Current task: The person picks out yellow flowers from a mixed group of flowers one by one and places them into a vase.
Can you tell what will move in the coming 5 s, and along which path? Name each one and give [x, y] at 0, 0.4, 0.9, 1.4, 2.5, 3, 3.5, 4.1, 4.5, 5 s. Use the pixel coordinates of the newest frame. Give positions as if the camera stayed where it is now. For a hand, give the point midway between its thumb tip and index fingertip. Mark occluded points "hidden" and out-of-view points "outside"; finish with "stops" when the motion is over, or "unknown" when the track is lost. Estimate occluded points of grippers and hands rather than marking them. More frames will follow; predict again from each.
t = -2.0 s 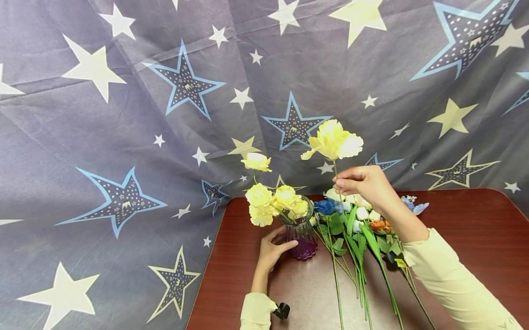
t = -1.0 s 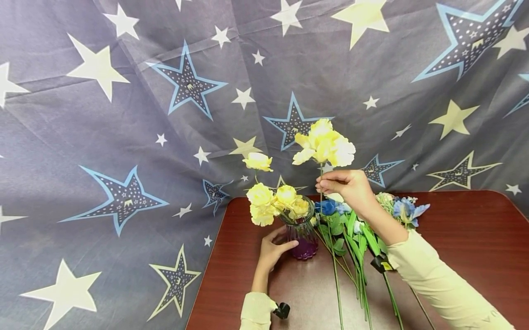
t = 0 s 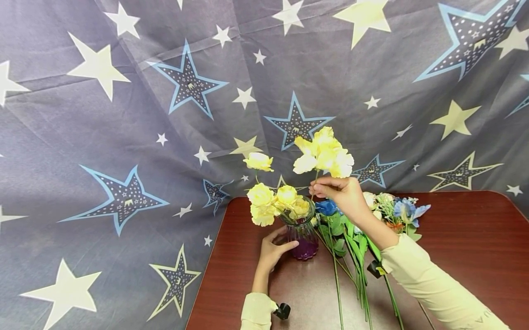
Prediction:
ruffled yellow flower stem: [322, 159] [320, 162] [314, 169] [308, 176] [309, 184] [307, 190] [308, 193] [308, 198] stops
right hand: [306, 184] [304, 187] [299, 193] [296, 201] [302, 201] [312, 204] [316, 206] [316, 208] [315, 214] [320, 217]

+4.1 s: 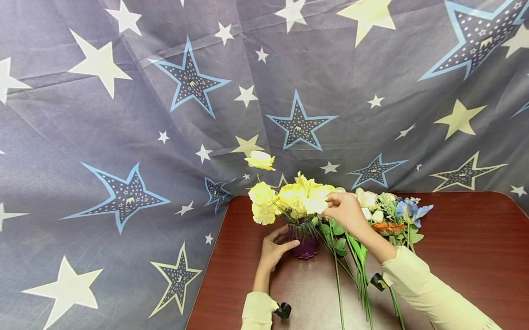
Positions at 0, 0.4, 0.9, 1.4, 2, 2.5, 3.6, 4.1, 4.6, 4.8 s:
right hand: [317, 207] [317, 214] [322, 217] [322, 215] [351, 197] [355, 200] [318, 238] [317, 246] [321, 250] [323, 249]

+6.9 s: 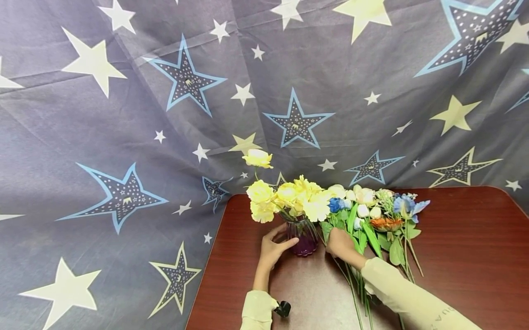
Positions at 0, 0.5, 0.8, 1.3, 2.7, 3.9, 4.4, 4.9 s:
yellow rose stem with two blooms: [336, 195] [336, 195] [336, 195] [335, 196] [329, 191] [342, 189] [355, 191] [363, 188]
right hand: [325, 247] [324, 248] [323, 248] [318, 244] [326, 229] [342, 223] [348, 226] [349, 223]

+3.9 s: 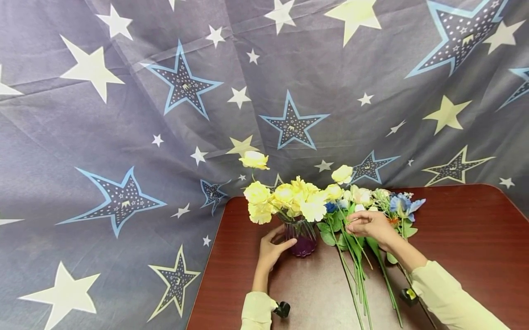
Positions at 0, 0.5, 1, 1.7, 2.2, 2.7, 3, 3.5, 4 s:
yellow rose stem with two blooms: [339, 189] [351, 190] [359, 188] [359, 180] [354, 166] [345, 157] [335, 155] [314, 180] [323, 181]
right hand: [339, 223] [344, 225] [346, 222] [348, 212] [344, 201] [335, 192] [324, 191] [303, 212] [304, 203]

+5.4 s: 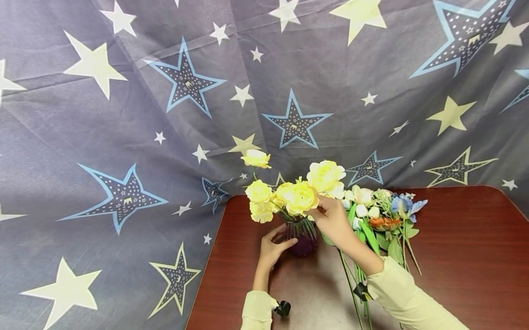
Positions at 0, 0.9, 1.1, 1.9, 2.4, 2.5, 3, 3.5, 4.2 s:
yellow rose stem with two blooms: [312, 192] [319, 203] [317, 200] [304, 210] [306, 215] [306, 215] [303, 212] stops
right hand: [297, 205] [309, 208] [306, 208] [304, 208] [312, 212] stops

